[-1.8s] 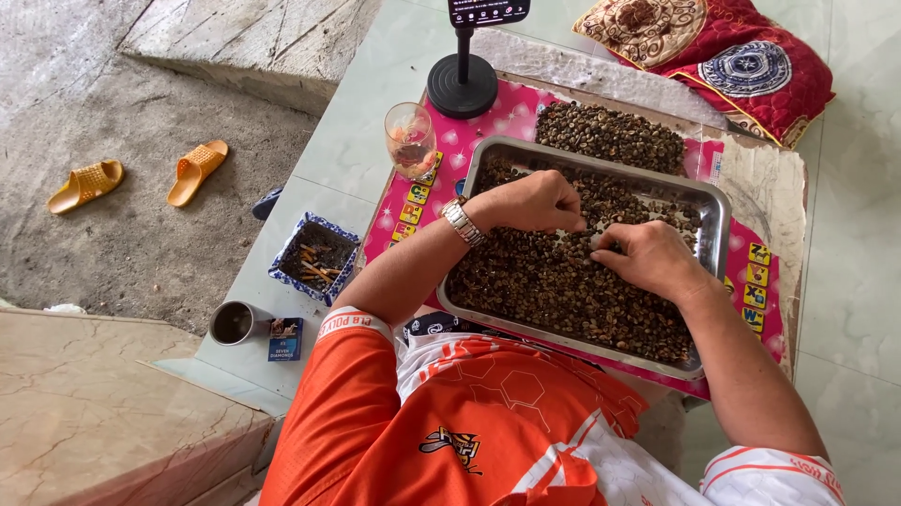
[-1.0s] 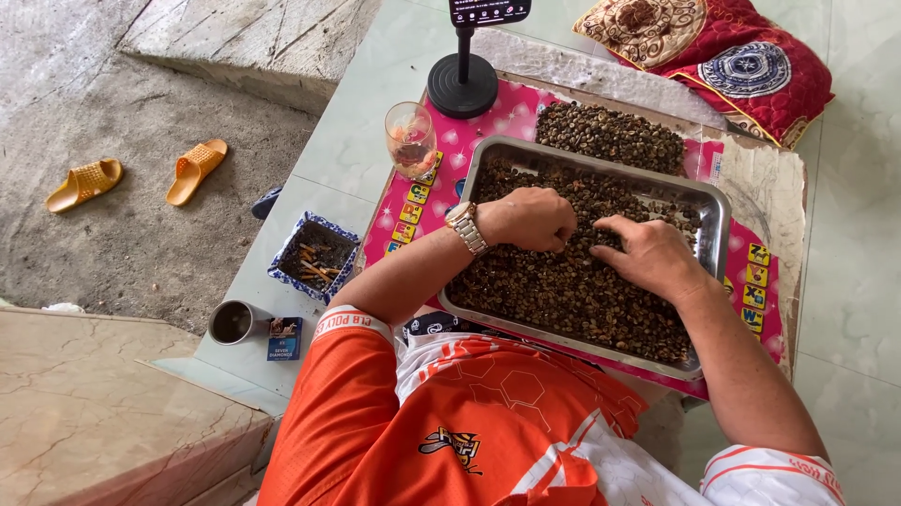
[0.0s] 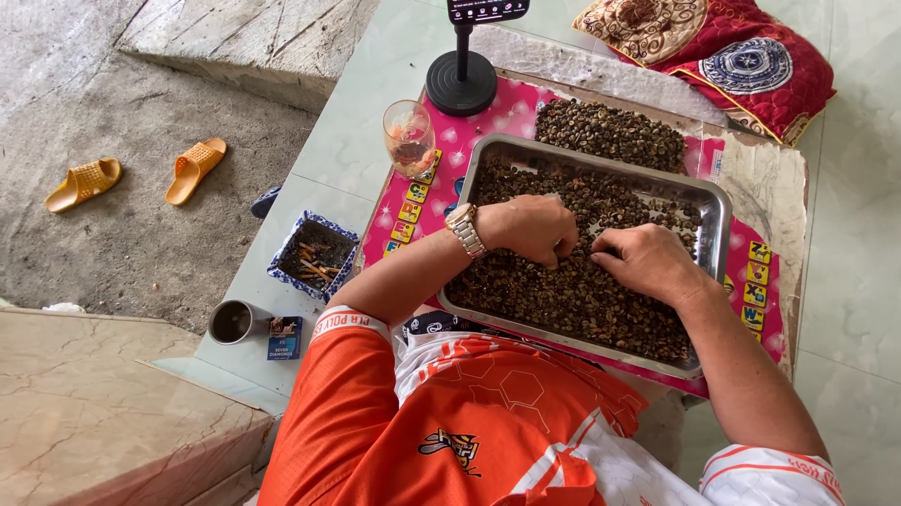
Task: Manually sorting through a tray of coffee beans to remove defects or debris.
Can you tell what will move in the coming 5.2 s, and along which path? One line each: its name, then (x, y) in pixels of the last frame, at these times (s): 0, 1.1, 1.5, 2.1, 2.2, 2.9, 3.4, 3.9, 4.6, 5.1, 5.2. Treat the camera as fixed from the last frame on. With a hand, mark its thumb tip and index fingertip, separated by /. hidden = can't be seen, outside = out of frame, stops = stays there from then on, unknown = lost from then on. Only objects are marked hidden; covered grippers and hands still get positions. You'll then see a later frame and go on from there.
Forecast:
left hand: (556, 270)/(562, 259) (555, 267)/(555, 259) (570, 263)/(566, 258) (570, 256)/(581, 248) (562, 262)/(571, 253) (575, 213)/(578, 220) (600, 139)/(579, 174) (606, 120)/(596, 144) (583, 259)/(578, 256) (573, 195)/(582, 204) (577, 212)/(586, 220)
right hand: (593, 255)/(597, 251) (584, 277)/(585, 266) (601, 248)/(601, 259) (600, 251)/(599, 250) (590, 263)/(590, 251) (620, 246)/(612, 250) (680, 163)/(667, 201) (650, 155)/(657, 131) (585, 263)/(586, 259) (642, 222)/(625, 216) (646, 215)/(628, 211)

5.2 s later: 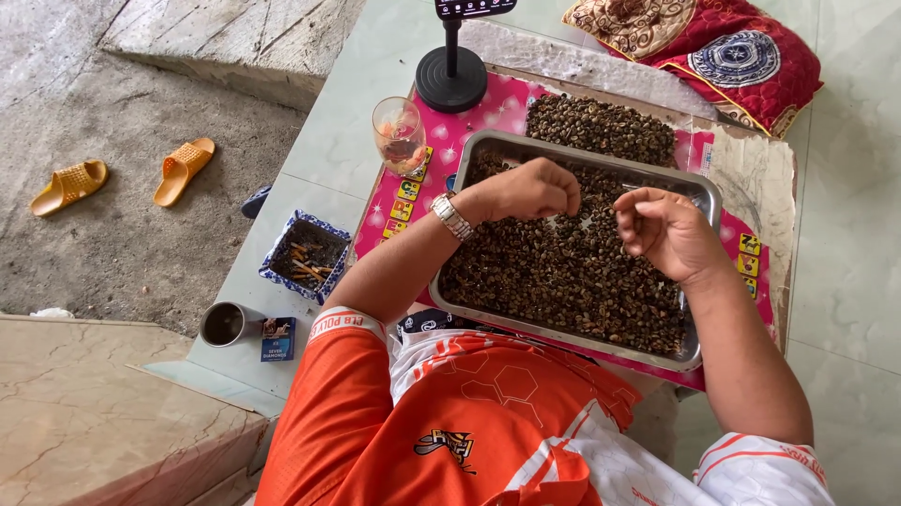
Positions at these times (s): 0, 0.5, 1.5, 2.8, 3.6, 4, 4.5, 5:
left hand: (569, 207)/(577, 214) (551, 261)/(551, 255) (549, 245)/(551, 246) (575, 194)/(573, 198) (551, 240)/(547, 241) (552, 259)/(559, 247) (579, 208)/(579, 212) (562, 240)/(564, 228)
right hand: (637, 209)/(620, 205) (578, 268)/(579, 259) (589, 232)/(593, 239) (636, 208)/(623, 218) (577, 254)/(577, 247) (584, 257)/(584, 253) (656, 227)/(632, 218) (574, 253)/(577, 243)

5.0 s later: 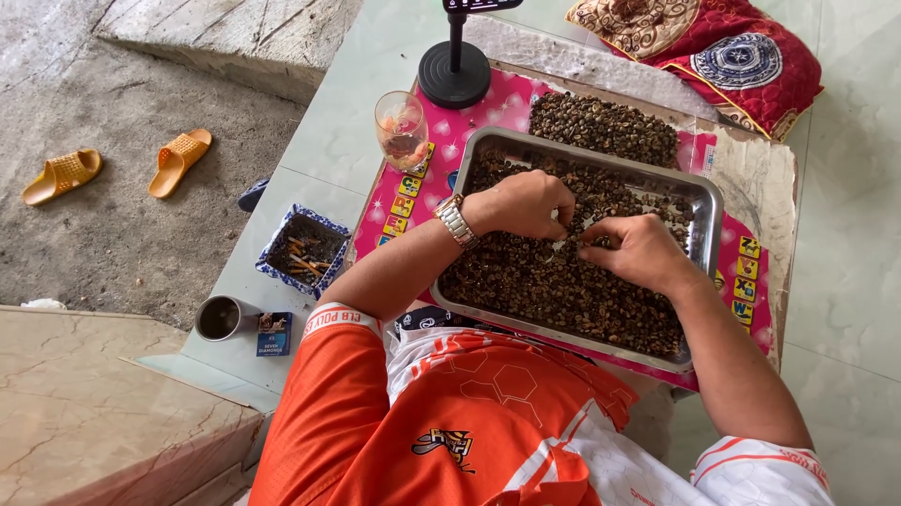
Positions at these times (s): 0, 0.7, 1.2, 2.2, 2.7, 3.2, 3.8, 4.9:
left hand: (564, 241)/(566, 229) (574, 215)/(571, 223) (557, 263)/(564, 250) (555, 256)/(561, 243) (557, 239)/(549, 245) (578, 234)/(559, 232) (546, 255)/(544, 258) (600, 51)/(594, 93)
right hand: (576, 255)/(579, 245) (604, 241)/(594, 243) (628, 227)/(618, 223) (607, 240)/(598, 243) (610, 226)/(605, 237) (571, 273)/(574, 259) (572, 269)/(575, 260) (681, 113)/(679, 122)

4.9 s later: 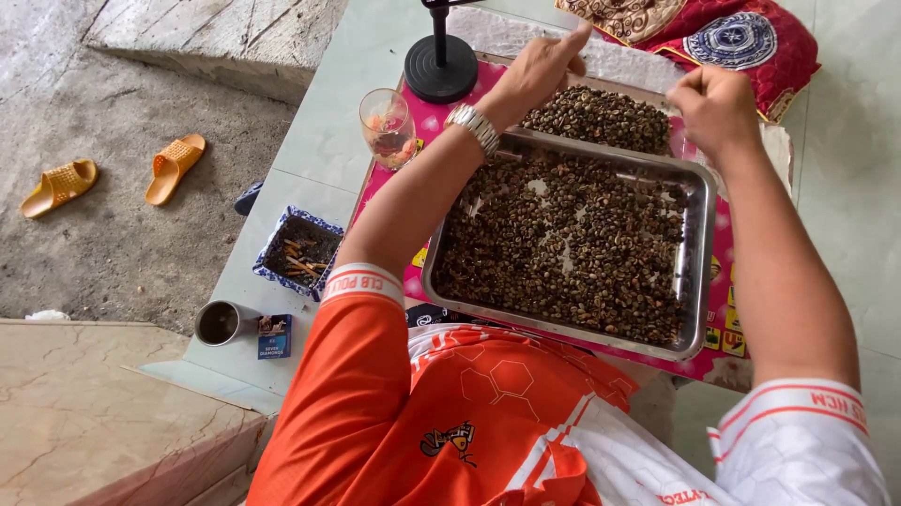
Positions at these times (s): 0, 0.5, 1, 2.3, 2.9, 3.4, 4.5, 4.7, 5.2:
left hand: (587, 38)/(583, 81) (555, 161)/(551, 180) (544, 242)/(545, 240) (560, 211)/(551, 221) (552, 266)/(550, 260) (570, 208)/(569, 214) (564, 210)/(565, 202) (551, 215)/(560, 191) (549, 269)/(555, 240)
right hand: (673, 97)/(671, 107) (635, 167)/(631, 150) (568, 256)/(571, 239) (609, 235)/(593, 239) (585, 239)/(595, 223) (589, 235)/(597, 231) (579, 246)/(584, 244) (585, 230)/(590, 212) (565, 267)/(589, 241)

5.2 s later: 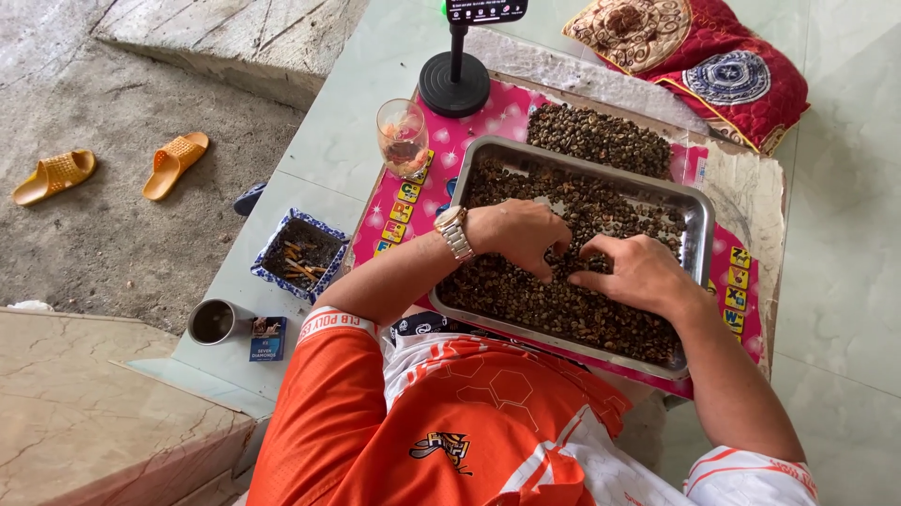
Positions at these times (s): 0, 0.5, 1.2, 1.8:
left hand: (552, 280)/(558, 252) (494, 298)/(469, 270) (545, 231)/(545, 216) (563, 239)/(557, 233)
right hand: (568, 279)/(591, 256) (616, 331)/(652, 329) (582, 246)/(596, 223) (594, 231)/(594, 236)

